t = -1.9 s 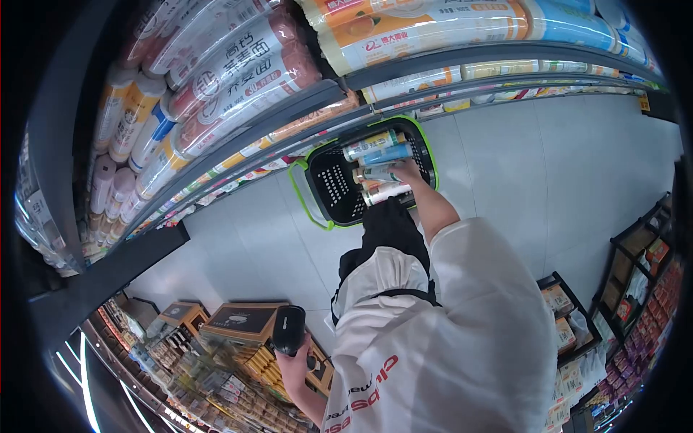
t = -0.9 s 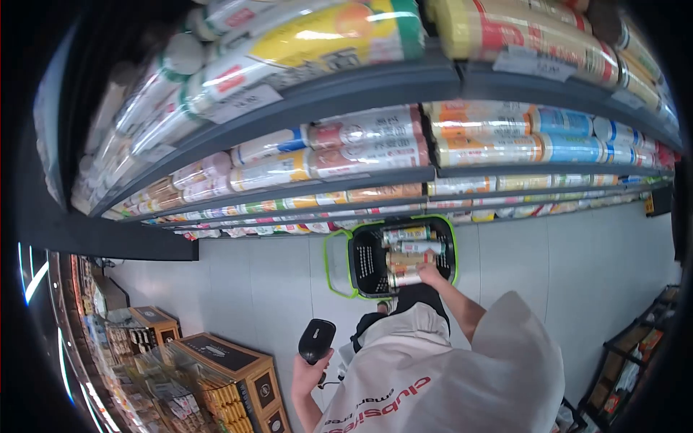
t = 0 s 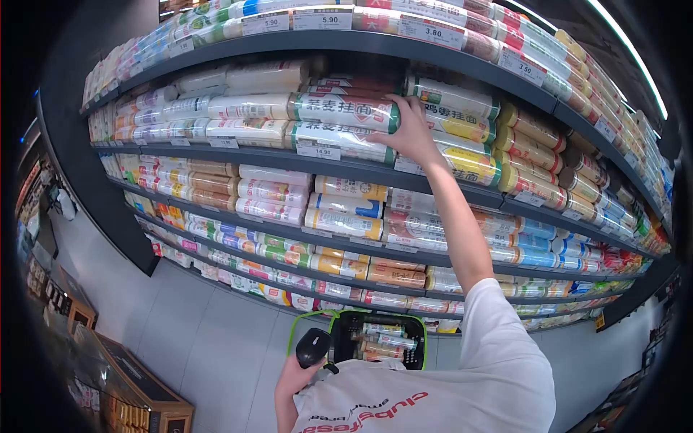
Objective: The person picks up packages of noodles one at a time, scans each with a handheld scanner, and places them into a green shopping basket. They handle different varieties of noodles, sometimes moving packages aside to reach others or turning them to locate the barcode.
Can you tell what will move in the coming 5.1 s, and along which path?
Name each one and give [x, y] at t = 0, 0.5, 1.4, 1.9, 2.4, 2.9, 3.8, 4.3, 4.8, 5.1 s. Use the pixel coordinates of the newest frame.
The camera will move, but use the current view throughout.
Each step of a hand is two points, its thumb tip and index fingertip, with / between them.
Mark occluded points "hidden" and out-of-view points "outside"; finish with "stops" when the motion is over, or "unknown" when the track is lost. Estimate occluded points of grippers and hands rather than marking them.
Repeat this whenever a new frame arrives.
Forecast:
black handheld barcode scanner: [312, 346] [291, 335] [325, 328] [376, 347] [371, 358] [369, 364] [327, 341] [325, 331] [312, 331] [316, 335]
white buckwheat noodle pack with green ends: [344, 113] [350, 110] [341, 280] [387, 318] [428, 375] [412, 366] [386, 357] stops
left hand: [325, 363]/[319, 360] [300, 350]/[294, 351] [332, 349]/[328, 338] [378, 362]/[372, 360] [380, 372]/[373, 376] [379, 377]/[374, 379] [334, 355]/[327, 357] [331, 345]/[324, 344] [318, 346]/[314, 342] [320, 350]/[316, 348]
right hand: [372, 139]/[390, 98] [390, 99]/[400, 102] [369, 312]/[358, 285] [405, 330]/[400, 321] [429, 370]/[432, 376] [413, 360]/[412, 367] [421, 372]/[419, 375] [402, 370]/[401, 374] [405, 362]/[403, 365] [405, 281]/[405, 278]

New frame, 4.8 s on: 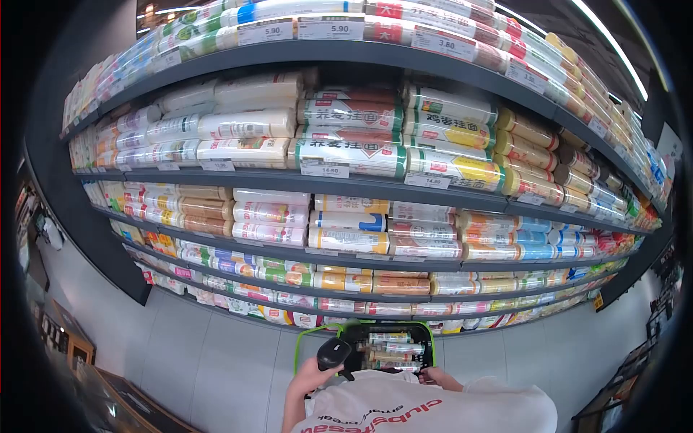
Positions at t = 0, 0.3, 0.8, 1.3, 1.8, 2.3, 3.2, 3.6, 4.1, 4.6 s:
black handheld barcode scanner: [332, 354] [338, 357] [317, 368] [298, 377] [297, 387] [335, 374] [364, 368] [327, 380] [324, 382] [325, 390]
white noodle pack with red print: [248, 126] [248, 126] [243, 125] [236, 128] [271, 121] [374, 256] [403, 352] [416, 354] [407, 345] [403, 331]
left hand: [341, 368]/[336, 364] [344, 372]/[338, 369] [328, 384]/[322, 379] [313, 388]/[306, 386] [311, 396]/[306, 396] [343, 393]/[336, 381] [373, 380]/[367, 377] [339, 392]/[333, 392] [337, 392]/[330, 397] [337, 399]/[332, 400]
right hand: [421, 368]/[418, 371] [418, 292]/[417, 289] [268, 137]/[282, 103] [259, 142]/[265, 110] [288, 126]/[307, 105] [409, 233]/[416, 207] [401, 326]/[406, 323] [421, 353]/[430, 355] [410, 343]/[421, 343] [402, 340]/[405, 341]

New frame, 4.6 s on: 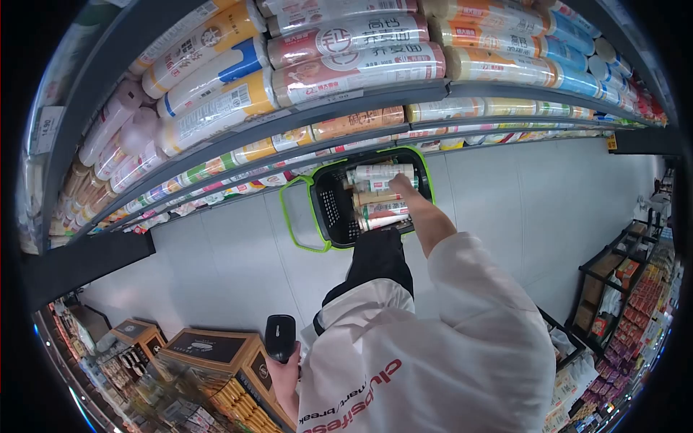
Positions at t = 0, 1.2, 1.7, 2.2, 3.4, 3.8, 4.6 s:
black handheld barcode scanner: [280, 337] [240, 344] [237, 345] [235, 346] [243, 327] [300, 317] [278, 326]
pink and white noodle pack: hidden [79, 176] [79, 176] [89, 156] [231, 284] [309, 303] [409, 219]
left hand: [296, 345]/[293, 345] [257, 351]/[255, 349] [253, 352]/[249, 349] [252, 357]/[246, 346] [259, 344]/[253, 332] [306, 336]/[303, 320] [290, 340]/[282, 333]

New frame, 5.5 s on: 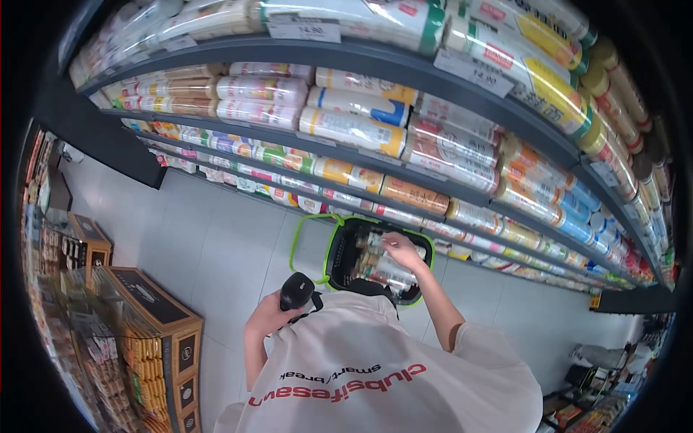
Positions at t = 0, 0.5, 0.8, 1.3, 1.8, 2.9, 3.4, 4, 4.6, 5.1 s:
black handheld barcode scanner: [296, 291] [268, 296] [259, 307] [260, 297] [308, 304] [303, 305] [301, 307] [295, 291] [281, 281] [298, 281]
pink and white noodle pack: [261, 90] [255, 87] [259, 88] [296, 139] [341, 250] [408, 303] [398, 288] stops
left hand: [303, 311]/[295, 300] [277, 317]/[272, 306] [269, 324]/[265, 313] [268, 321]/[265, 307] [312, 326]/[311, 314] [309, 323]/[302, 324] [307, 324]/[302, 324] [303, 309]/[297, 310] [289, 299]/[284, 298] [304, 300]/[299, 295]
right hand: [382, 244]/[383, 239] [274, 120]/[288, 76] [268, 116]/[286, 82] [331, 168]/[308, 169] [333, 259]/[333, 250] [411, 295]/[402, 296] [393, 283]/[394, 287] [423, 268]/[420, 266] [521, 165]/[529, 141] [507, 171]/[521, 153]

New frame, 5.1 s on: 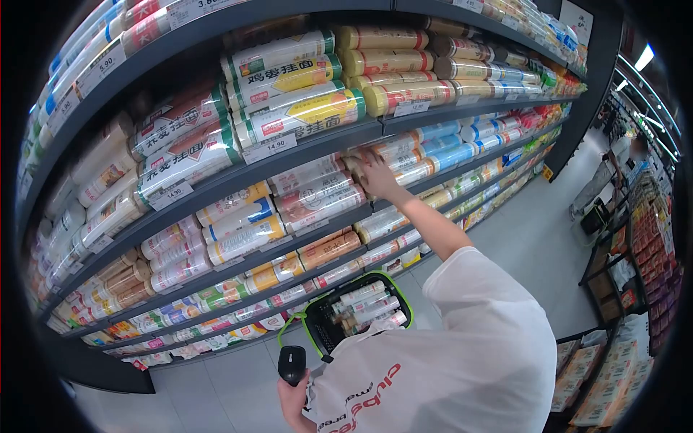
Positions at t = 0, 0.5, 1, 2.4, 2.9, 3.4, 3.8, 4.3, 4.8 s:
black handheld barcode scanner: [291, 364] [294, 359] [293, 368] [373, 311] [392, 318] [368, 340] [342, 370] [320, 378] [325, 345]
beige noodle pack with brown ends: [460, 49] [460, 49] [464, 49] [442, 243] [403, 304] [408, 324] [379, 323] [364, 303] [363, 301]
left hand: [307, 373]/[301, 374] [307, 371]/[303, 367] [306, 378]/[300, 375] [385, 330]/[374, 324] [400, 332]/[391, 325] [381, 353]/[370, 350] [358, 378]/[353, 383] [336, 386]/[331, 391] [340, 356]/[334, 361]
right hand: [360, 177]/[357, 158] [370, 174]/[367, 163] [427, 53]/[447, 33] [452, 250]/[441, 247] [424, 315]/[413, 301] [402, 320]/[403, 324] [372, 315]/[382, 323] [365, 299]/[372, 297] [465, 142]/[466, 135]

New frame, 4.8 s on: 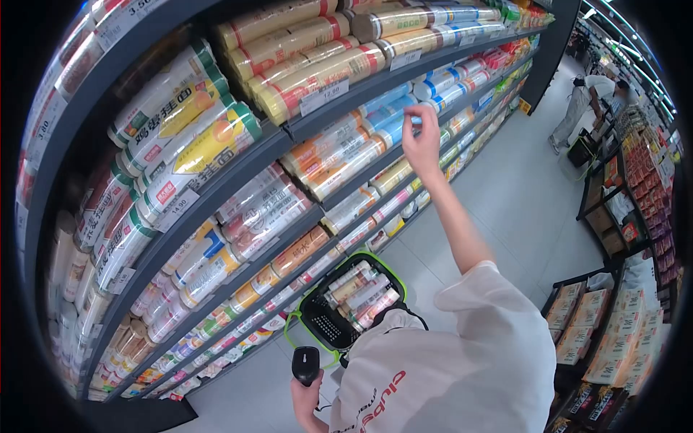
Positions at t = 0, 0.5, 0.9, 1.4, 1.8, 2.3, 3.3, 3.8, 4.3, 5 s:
black handheld barcode scanner: [305, 365] [319, 352] [322, 346] [341, 340] [360, 344] [347, 365] [307, 416] [302, 410] [306, 383] [325, 407]
beige noodle pack with brown ends: [398, 22] [387, 22] [410, 25] [469, 142] [386, 272] [355, 301] [385, 292] [369, 303] stops
left hand: [321, 373]/[318, 377] [332, 362]/[328, 359] [337, 357]/[325, 346] [357, 352]/[349, 345] [374, 359]/[367, 350] [363, 374]/[354, 369] [323, 418]/[322, 422] [318, 413]/[318, 417] [318, 386]/[319, 388] [332, 401]/[334, 402]
right hand: [408, 119]/[407, 110] [386, 40]/[366, 11] [402, 42]/[396, 14] [501, 87]/[477, 85] [377, 251]/[378, 235] [340, 292]/[343, 276] [377, 291]/[381, 277] [369, 312]/[372, 311] [408, 317]/[408, 320] [398, 325]/[400, 325]

